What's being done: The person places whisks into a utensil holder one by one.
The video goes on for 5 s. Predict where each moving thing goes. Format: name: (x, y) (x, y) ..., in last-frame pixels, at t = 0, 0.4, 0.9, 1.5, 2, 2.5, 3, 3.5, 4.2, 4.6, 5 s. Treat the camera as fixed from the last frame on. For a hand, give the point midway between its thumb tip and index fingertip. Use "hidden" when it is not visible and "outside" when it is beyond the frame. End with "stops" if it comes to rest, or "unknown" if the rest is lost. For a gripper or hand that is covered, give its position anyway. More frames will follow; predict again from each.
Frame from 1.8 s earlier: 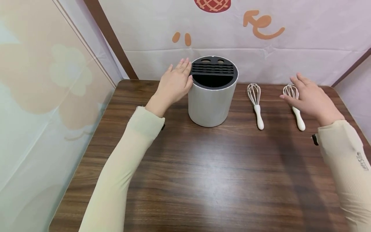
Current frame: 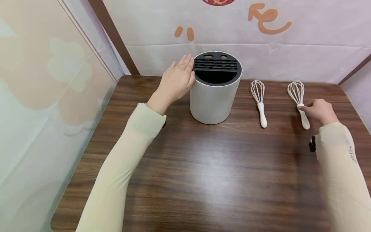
white whisk: (300, 105) (300, 106) (300, 105) (300, 105) (303, 106) (301, 105) (301, 101) (301, 99) (299, 93) (297, 91) (296, 90)
right hand: (294, 107) (294, 113) (293, 115) (291, 115) (291, 112) (290, 111) (289, 108) (289, 105) (286, 101) (284, 99) (283, 99)

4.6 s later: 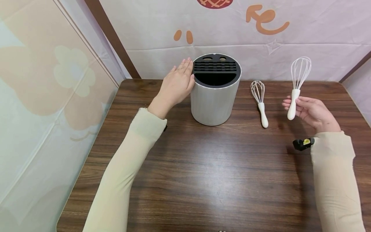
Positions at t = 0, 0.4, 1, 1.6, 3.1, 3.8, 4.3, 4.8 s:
white whisk: (296, 90) (296, 89) (293, 86) (293, 84) (282, 76) (276, 74) (273, 73) (269, 71)
right hand: (284, 99) (283, 99) (280, 95) (279, 94) (268, 88) (263, 87) (260, 85) (256, 85)

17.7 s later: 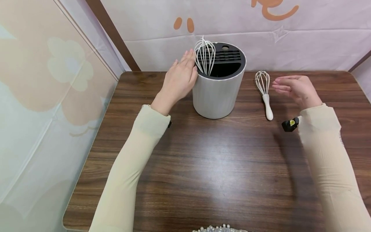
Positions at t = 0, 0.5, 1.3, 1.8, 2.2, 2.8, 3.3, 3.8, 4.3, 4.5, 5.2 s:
white whisk: (265, 96) (265, 96) (265, 96) (266, 96) (266, 96) (267, 95) (272, 94) (275, 93) (278, 93) (280, 93) (282, 92)
right hand: (269, 80) (266, 88) (260, 99) (258, 99) (256, 102) (257, 102) (262, 100) (265, 99) (267, 98) (269, 98) (271, 95)

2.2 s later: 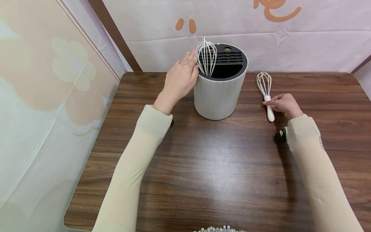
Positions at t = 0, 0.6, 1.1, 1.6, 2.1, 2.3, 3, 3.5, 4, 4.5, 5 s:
white whisk: (267, 97) (269, 97) (274, 96) (277, 95) (280, 94) (282, 94) (283, 94) (289, 87) (284, 79) (278, 75) (272, 72)
right hand: (257, 103) (258, 103) (263, 101) (266, 101) (268, 100) (271, 99) (273, 97) (274, 91) (270, 86) (264, 83) (258, 81)

